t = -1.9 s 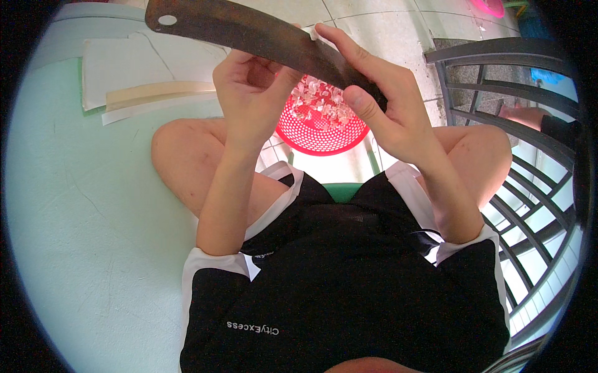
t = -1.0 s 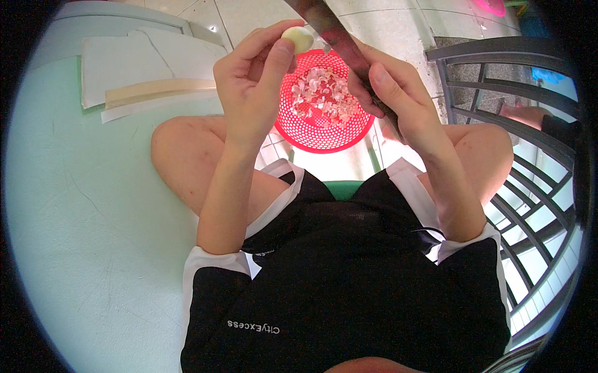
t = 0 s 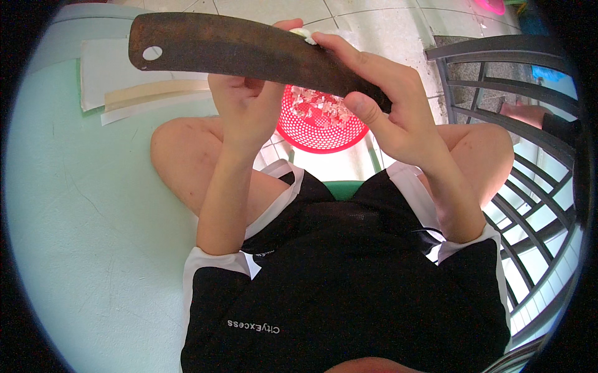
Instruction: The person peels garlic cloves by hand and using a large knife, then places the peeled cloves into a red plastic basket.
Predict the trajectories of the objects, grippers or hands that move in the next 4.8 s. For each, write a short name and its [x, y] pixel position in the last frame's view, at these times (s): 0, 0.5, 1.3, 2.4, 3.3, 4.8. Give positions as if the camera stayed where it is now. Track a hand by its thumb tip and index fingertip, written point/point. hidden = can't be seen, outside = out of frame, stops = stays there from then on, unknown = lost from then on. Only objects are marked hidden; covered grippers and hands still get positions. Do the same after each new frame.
large rusty cleaver with wooden handle: [276, 56] [349, 38] [311, 27] [345, 53] [350, 62] [267, 83]
left hand: [289, 58]/[291, 37] [292, 50]/[295, 27] [293, 45]/[290, 29] [235, 8]/[240, 1] [249, 1]/outside [311, 53]/[305, 23]
right hand: [347, 102]/[326, 38] [377, 69]/[335, 39] [364, 80]/[329, 39] [333, 78]/[337, 77] [346, 88]/[353, 89] [357, 120]/[345, 17]

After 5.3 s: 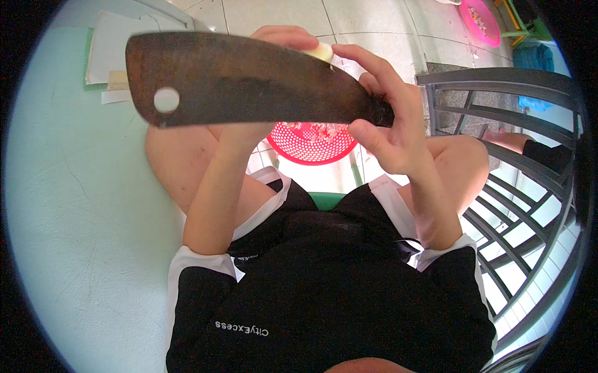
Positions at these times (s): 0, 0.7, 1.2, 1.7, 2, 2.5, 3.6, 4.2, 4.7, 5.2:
large rusty cleaver with wooden handle: [271, 84] [269, 78] [268, 80] [281, 59] [272, 82] [274, 81] [367, 51] [282, 85] stops
left hand: [315, 75]/[309, 47] [309, 67]/[311, 41] [305, 67]/[313, 37] [306, 64]/[305, 33] [302, 69]/[311, 39] [306, 71]/[308, 40] [305, 68]/[309, 37] [298, 69]/[296, 25] [309, 75]/[300, 28] [313, 81]/[296, 35]
right hand: [348, 132]/[345, 46] [354, 123]/[345, 40] [353, 126]/[347, 41] [352, 120]/[345, 51] [350, 127]/[345, 47] [353, 127]/[347, 49] [387, 96]/[352, 47] [352, 133]/[343, 51] [353, 131]/[340, 60] [349, 134]/[343, 58]

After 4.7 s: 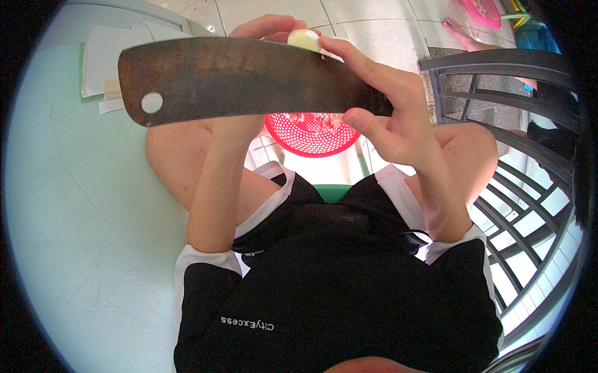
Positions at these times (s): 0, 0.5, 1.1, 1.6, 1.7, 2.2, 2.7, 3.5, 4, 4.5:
left hand: [299, 65]/[287, 18] [303, 71]/[283, 25] [302, 71]/[280, 26] [309, 77]/[293, 32] [311, 77]/[296, 31] [308, 76]/[256, 13] [309, 73]/[299, 32] [306, 75]/[300, 44] [305, 74]/[301, 45] [300, 76]/[295, 47]

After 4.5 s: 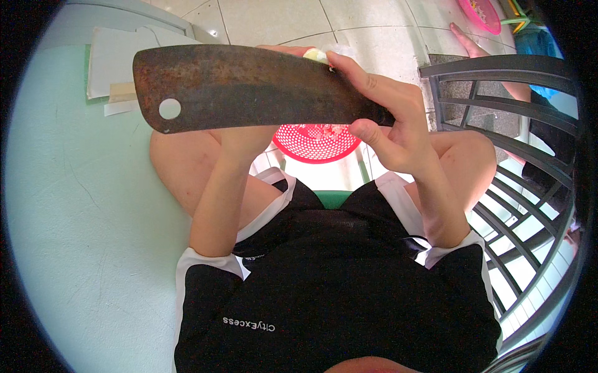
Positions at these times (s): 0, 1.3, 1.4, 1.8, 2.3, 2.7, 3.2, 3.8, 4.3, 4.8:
large rusty cleaver with wooden handle: [276, 89] [286, 61] [291, 51] [289, 55] [357, 55] [351, 56] [281, 81] [282, 77] [281, 75] [282, 71]
pale garlic clove: [316, 56] [316, 52] [318, 47] [312, 53] [306, 60] [304, 59] [312, 58] [312, 58] [309, 55] [309, 53]
left hand: [302, 85]/[297, 57] [303, 81]/[300, 50] [304, 80]/[300, 49] [307, 78]/[304, 48] [305, 67]/[307, 44] [302, 64]/[301, 44] [290, 68]/[297, 41] [289, 70]/[297, 41] [300, 73]/[294, 44] [303, 79]/[294, 44]
right hand: [350, 135]/[338, 58] [364, 126]/[341, 48] [359, 119]/[334, 57] [357, 118]/[331, 56] [375, 95]/[339, 58] [372, 101]/[344, 50] [361, 136]/[338, 50] [358, 131]/[333, 56] stops

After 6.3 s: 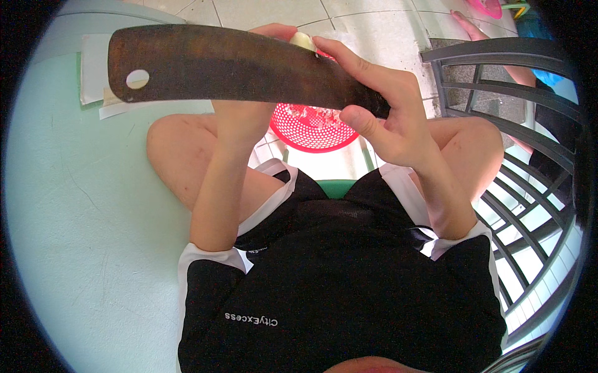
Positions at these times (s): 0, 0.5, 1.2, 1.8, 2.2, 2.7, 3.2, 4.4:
large rusty cleaver with wooden handle: [266, 70] [264, 66] [280, 45] [329, 38] [295, 44] [304, 45] [343, 44] [359, 37]
pale garlic clove: [302, 42] [303, 42] [303, 41] [303, 41] [307, 40] [308, 54] [309, 50] [285, 59]
left hand: [293, 61]/[285, 35] [295, 63]/[288, 38] [301, 63]/[291, 34] [302, 59]/[292, 23] [305, 64]/[292, 29] [314, 69]/[299, 30] [314, 69]/[296, 24] [323, 53]/[317, 38]
right hand: [346, 122]/[325, 43] [347, 121]/[326, 44] [355, 111]/[328, 45] [367, 88]/[333, 37] [362, 107]/[331, 36] [358, 104]/[327, 44] [373, 83]/[333, 48] [386, 37]/[331, 46]

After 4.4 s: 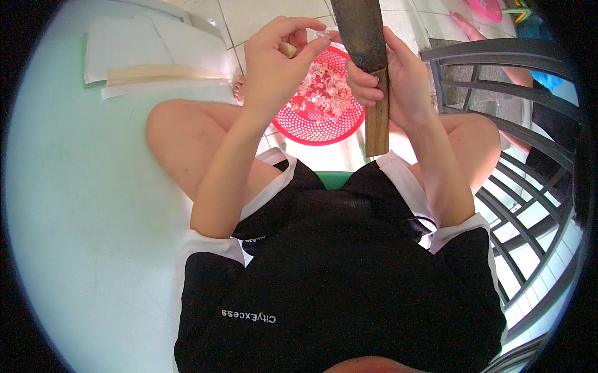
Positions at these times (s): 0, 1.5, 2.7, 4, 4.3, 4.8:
large rusty cleaver with wooden handle: [361, 30] [398, 44] [331, 43] [420, 7] outside [340, 113]
left hand: [324, 45]/[320, 30] [290, 90]/[287, 89] [302, 93]/[304, 100] [354, 52]/[354, 52] [399, 91]/[394, 71] [384, 207]/[375, 204]
right hand: [387, 30]/[333, 38] [380, 38]/[373, 44] [358, 72]/[363, 65] [432, 64]/[432, 61] [406, 50]/[414, 58] [351, 118]/[324, 133]

